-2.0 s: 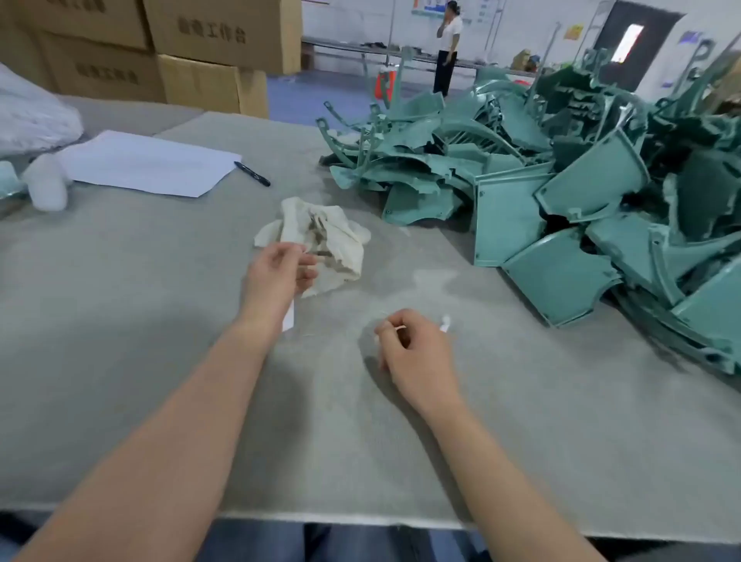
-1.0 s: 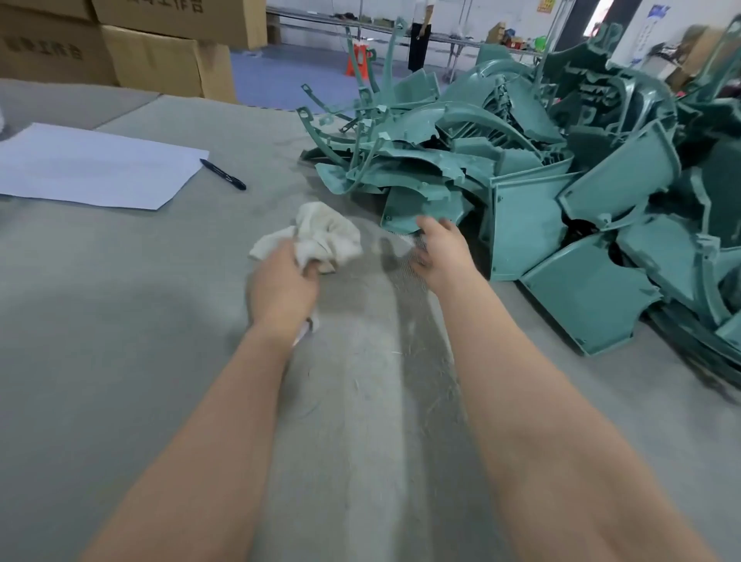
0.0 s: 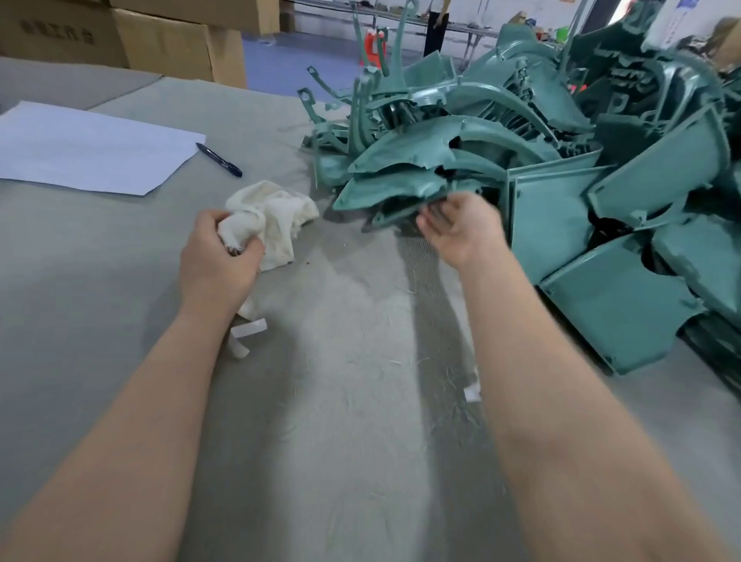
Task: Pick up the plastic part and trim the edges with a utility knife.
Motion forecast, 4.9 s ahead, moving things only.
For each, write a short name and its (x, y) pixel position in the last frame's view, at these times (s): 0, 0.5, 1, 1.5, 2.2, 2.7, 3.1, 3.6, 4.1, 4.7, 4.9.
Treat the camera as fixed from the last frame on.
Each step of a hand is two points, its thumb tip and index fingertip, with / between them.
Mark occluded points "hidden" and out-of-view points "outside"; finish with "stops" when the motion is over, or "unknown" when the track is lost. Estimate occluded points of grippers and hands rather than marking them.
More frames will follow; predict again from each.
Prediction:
green plastic part with long curved arm: (408, 209) (344, 241) (160, 207) (237, 208) outside (81, 250) (428, 186) (522, 206) (507, 207) (504, 199) (498, 205)
green plastic part with long curved arm: (391, 188) (336, 210) (253, 204) (145, 197) stops
green plastic part with long curved arm: (417, 147) (363, 180) (365, 230) (315, 220) (260, 209) stops
off-white cloth rag: (266, 222) (248, 218) (129, 308) stops
orange and black utility knife: hidden hidden hidden hidden hidden hidden hidden (653, 288) (626, 289) (605, 314) (566, 378)
green plastic panel part: (617, 301) (617, 301) (617, 301) (617, 301) (617, 301) (617, 301) (617, 301) (601, 231) (553, 263) (568, 257) (566, 274)
left hand: (253, 237)/(236, 221) (306, 228)/(275, 200) (124, 219)/(128, 213) (172, 237)/(162, 206) outside outside/(26, 244) (395, 205)/(411, 202) (490, 212)/(510, 211) (486, 209)/(496, 206) (483, 203)/(491, 203) (472, 204)/(478, 205)
right hand: (439, 199)/(431, 193) (369, 224)/(361, 235) (194, 180)/(166, 209) (273, 209)/(270, 203) outside (170, 216)/(175, 252) (550, 344)/(529, 352) (593, 241)/(622, 234) (563, 285)/(583, 266) (536, 308)/(540, 290) (532, 352)/(548, 338)

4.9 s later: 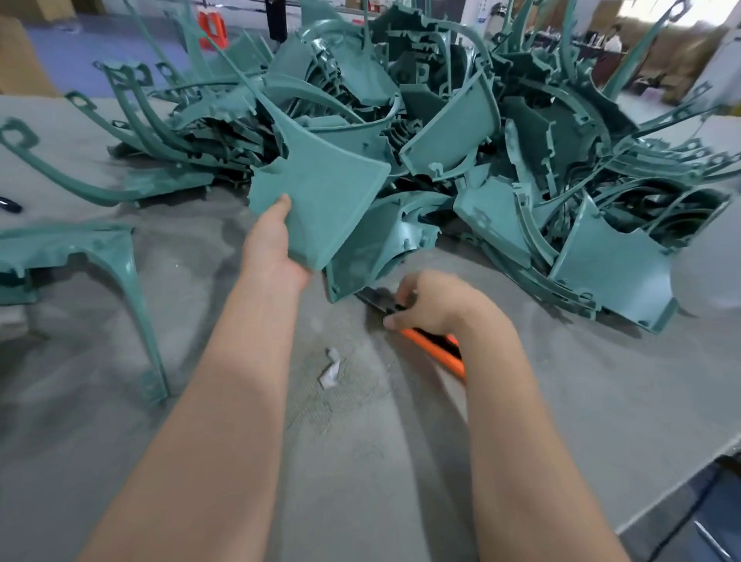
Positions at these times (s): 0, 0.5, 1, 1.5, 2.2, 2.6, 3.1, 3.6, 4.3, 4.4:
green plastic part with long curved arm: (321, 191) (190, 280) (124, 352) (182, 367) (165, 290) (130, 304) (136, 312) (125, 282) (102, 279) (112, 285)
orange and black utility knife: (419, 334) (379, 321) (282, 346) (290, 352) (303, 337) (340, 240) (328, 246) (236, 279) (287, 263) (305, 243)
left hand: (295, 195)/(304, 194) (147, 280)/(161, 272) (27, 320)/(98, 324) (128, 321)/(100, 323) (139, 301)/(138, 286) (71, 321)/(87, 298) (72, 328)/(98, 316) (90, 296)/(96, 283) (58, 298)/(72, 285) (64, 305)/(81, 290)
right hand: (384, 321)/(399, 303) (350, 240)/(348, 238) (219, 285)/(226, 291) (213, 308)/(235, 315) (276, 223)/(271, 267) (330, 218)/(326, 231) (309, 220)/(309, 228) (205, 260)/(217, 272) (256, 249)/(268, 247) (278, 233)/(293, 211)

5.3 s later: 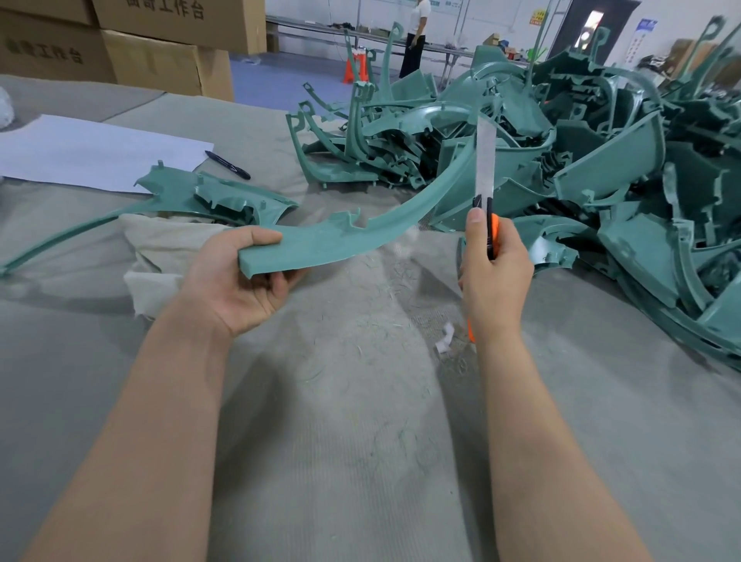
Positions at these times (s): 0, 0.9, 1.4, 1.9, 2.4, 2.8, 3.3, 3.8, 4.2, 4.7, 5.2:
green plastic part with long curved arm: (328, 242) (321, 217) (307, 207) (332, 217) (345, 218) (338, 214) (299, 203) (328, 213) (329, 214) (316, 212) (291, 200)
orange and black utility knife: (486, 232) (402, 252) (350, 269) (451, 230) (445, 231) (425, 235) (329, 281) (443, 232) (435, 233) (397, 240) (343, 270)
left hand: (284, 241)/(292, 241) (293, 225)/(301, 219) (288, 214)/(298, 209) (301, 225)/(311, 218) (310, 230)/(318, 225) (309, 222)/(321, 212) (283, 210)/(298, 208) (301, 217)/(305, 213) (303, 223)/(314, 214) (297, 216)/(307, 208) (277, 209)/(282, 206)
right hand: (476, 204)/(465, 243) (382, 240)/(403, 275) (327, 269)/(355, 296) (437, 213)/(440, 252) (428, 215)/(437, 259) (402, 223)/(417, 261) (304, 283)/(332, 304) (428, 214)/(438, 257) (421, 214)/(435, 260) (378, 228)/(388, 263) (312, 273)/(340, 299)

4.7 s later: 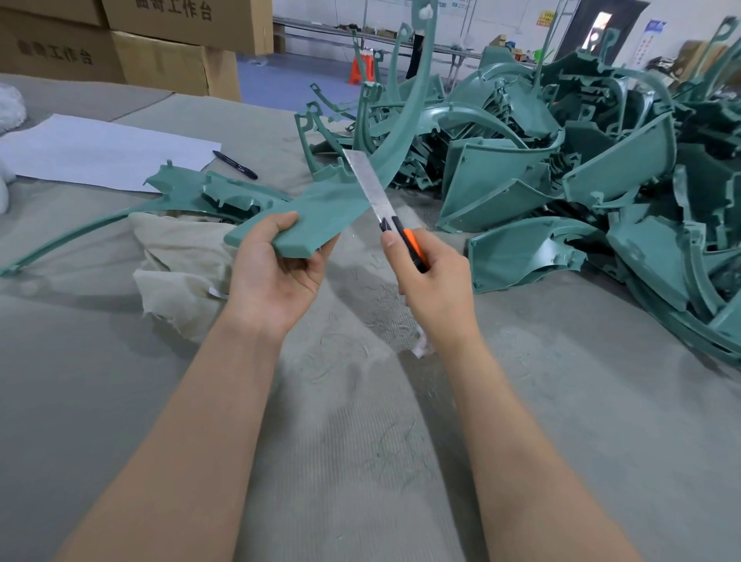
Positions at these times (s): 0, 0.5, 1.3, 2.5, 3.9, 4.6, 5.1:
green plastic part with long curved arm: (324, 212) (299, 200) (328, 204) (366, 214) (326, 234) (324, 252) (316, 238)
orange and black utility knife: (405, 241) (351, 270) (430, 242) (472, 244) (509, 221) (504, 230) (452, 239)
left hand: (305, 216)/(316, 208) (285, 208)/(291, 206) (310, 206)/(309, 193) (366, 222)/(365, 204) (285, 228)/(294, 218) (262, 243)/(274, 242) (263, 235)/(271, 233)
right hand: (387, 228)/(396, 264) (320, 273)/(348, 299) (407, 227)/(427, 268) (446, 213)/(466, 243) (495, 201)/(492, 238) (489, 208)/(489, 246) (429, 226)/(432, 256)

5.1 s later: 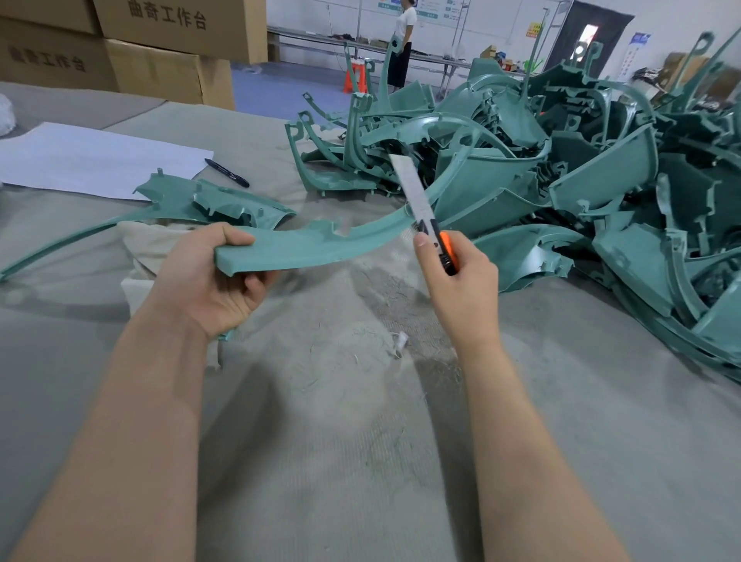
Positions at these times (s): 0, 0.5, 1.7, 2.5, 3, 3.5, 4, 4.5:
green plastic part with long curved arm: (307, 247) (310, 229) (314, 211) (280, 204) (326, 218) (300, 215) (308, 212) (306, 203)
orange and black utility knife: (441, 247) (399, 256) (413, 248) (338, 275) (424, 246) (372, 255) (450, 243) (482, 273)
left hand: (254, 244)/(261, 242) (267, 232)/(278, 225) (288, 213)/(290, 201) (262, 212)/(274, 208) (299, 222)/(305, 211) (288, 222)/(300, 214) (309, 229)/(307, 215) (303, 216)/(303, 189)
right hand: (419, 234)/(423, 264) (373, 248)/(390, 279) (393, 229)/(411, 270) (304, 286)/(330, 306) (402, 227)/(421, 269) (343, 249)/(363, 284) (435, 216)/(434, 247) (474, 237)/(472, 266)

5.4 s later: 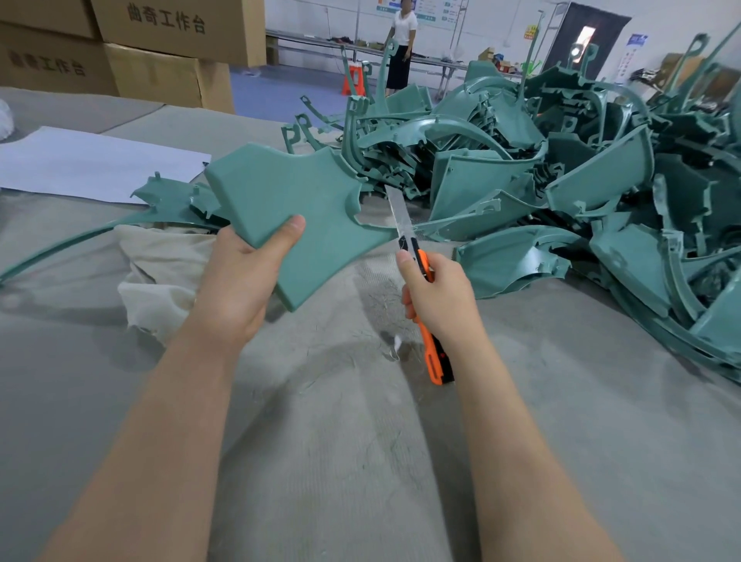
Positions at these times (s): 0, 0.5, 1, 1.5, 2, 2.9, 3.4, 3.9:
green plastic part with long curved arm: (301, 214) (304, 208) (290, 211) (313, 224) (296, 232) (266, 252) (247, 248) (237, 238)
orange and black utility knife: (421, 278) (385, 287) (486, 252) (492, 256) (510, 261) (435, 270) (449, 248) (434, 253)
left hand: (296, 216)/(295, 200) (314, 213)/(309, 193) (285, 208)/(277, 190) (308, 224)/(306, 204) (276, 225)/(274, 208) (358, 251)/(358, 255) (331, 231)/(330, 236) (323, 223)/(324, 228)
right hand: (403, 250)/(410, 282) (370, 239)/(354, 266) (464, 223)/(471, 251) (465, 243)/(464, 254) (486, 242)/(489, 247) (410, 246)/(418, 253) (454, 213)/(442, 259) (434, 219)/(430, 268)

